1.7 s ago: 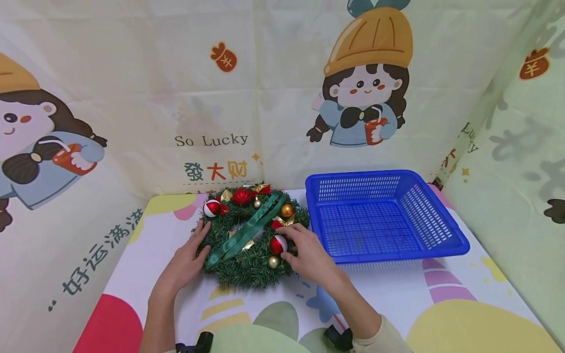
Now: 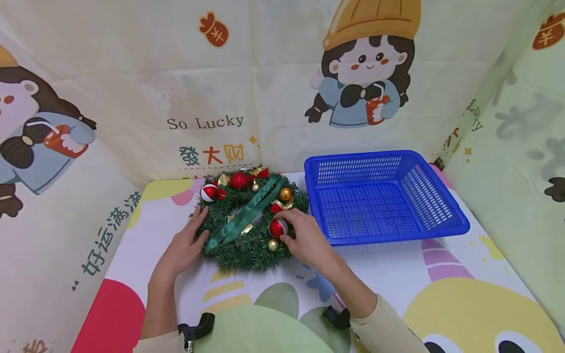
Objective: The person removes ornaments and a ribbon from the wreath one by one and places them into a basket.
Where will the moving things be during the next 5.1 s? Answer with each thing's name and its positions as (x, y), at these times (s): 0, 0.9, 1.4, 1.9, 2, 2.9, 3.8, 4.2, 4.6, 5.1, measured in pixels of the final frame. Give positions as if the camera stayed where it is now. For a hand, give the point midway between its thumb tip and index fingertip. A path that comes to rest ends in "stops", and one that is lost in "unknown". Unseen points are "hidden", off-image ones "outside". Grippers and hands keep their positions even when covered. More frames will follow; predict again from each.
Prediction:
red and white ball ornament: (278, 228) (283, 226) (285, 224) (292, 220) (296, 216) (318, 205) (331, 214) (332, 219) (332, 222) (333, 228)
right hand: (275, 230) (280, 228) (283, 226) (291, 221) (295, 218) (318, 207) (331, 216) (333, 220) stops

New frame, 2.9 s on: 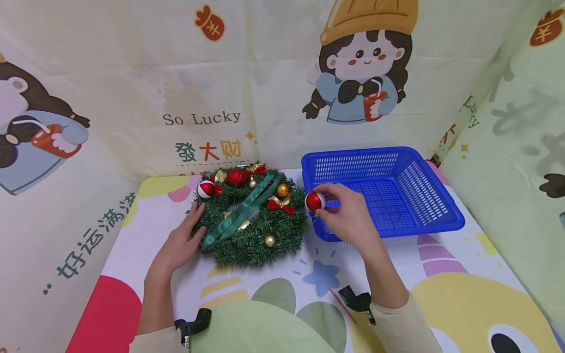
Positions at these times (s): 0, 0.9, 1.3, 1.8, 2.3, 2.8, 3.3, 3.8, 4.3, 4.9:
red and white ball ornament: (315, 201) (328, 210) (329, 215) (329, 219) (329, 224) stops
right hand: (315, 204) (328, 212) (330, 216) (329, 219) (330, 220) (330, 221) (331, 219) (331, 210) (326, 201) (311, 204)

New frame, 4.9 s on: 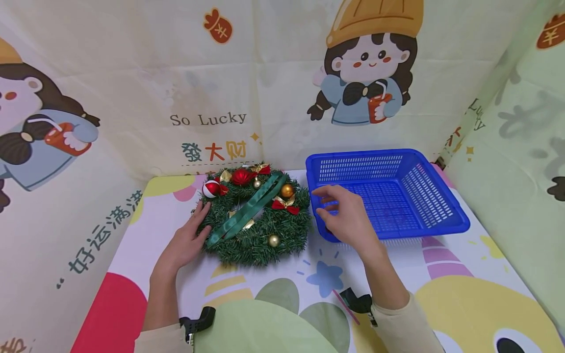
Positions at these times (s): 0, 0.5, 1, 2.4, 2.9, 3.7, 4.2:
right hand: (315, 204) (298, 215) (285, 225) (271, 243) stops

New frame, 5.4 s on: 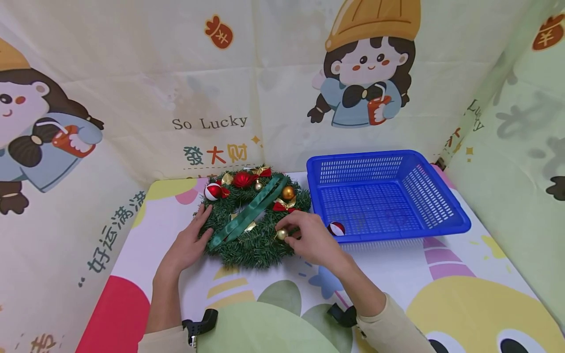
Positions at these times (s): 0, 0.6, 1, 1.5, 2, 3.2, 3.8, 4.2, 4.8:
small pale gold ball ornament: (282, 234) (287, 229) (289, 227) (295, 222) (300, 219) (314, 211) (317, 209) (323, 209) (332, 212)
right hand: (279, 237) (285, 232) (287, 230) (294, 224) (299, 221) (313, 213) (317, 212) (322, 211) (331, 214)

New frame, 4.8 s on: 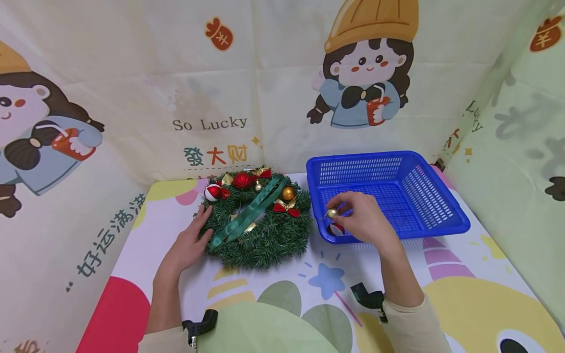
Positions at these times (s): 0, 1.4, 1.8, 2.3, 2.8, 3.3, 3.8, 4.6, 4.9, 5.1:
small pale gold ball ornament: (332, 213) (344, 222) (348, 226) (349, 231) (349, 231) hidden hidden hidden (349, 233) (349, 233)
right hand: (330, 215) (345, 226) (348, 228) (348, 233) (350, 233) (349, 233) (348, 232) (346, 230) (344, 225) (343, 216)

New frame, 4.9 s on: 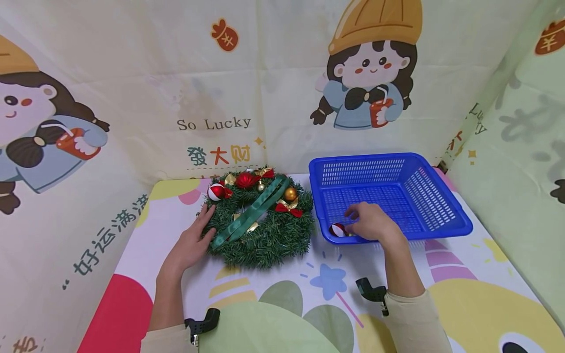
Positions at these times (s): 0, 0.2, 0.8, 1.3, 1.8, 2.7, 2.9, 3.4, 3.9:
right hand: (346, 225) (346, 217) (341, 199) (332, 194) (323, 194) (293, 196) (291, 194) stops

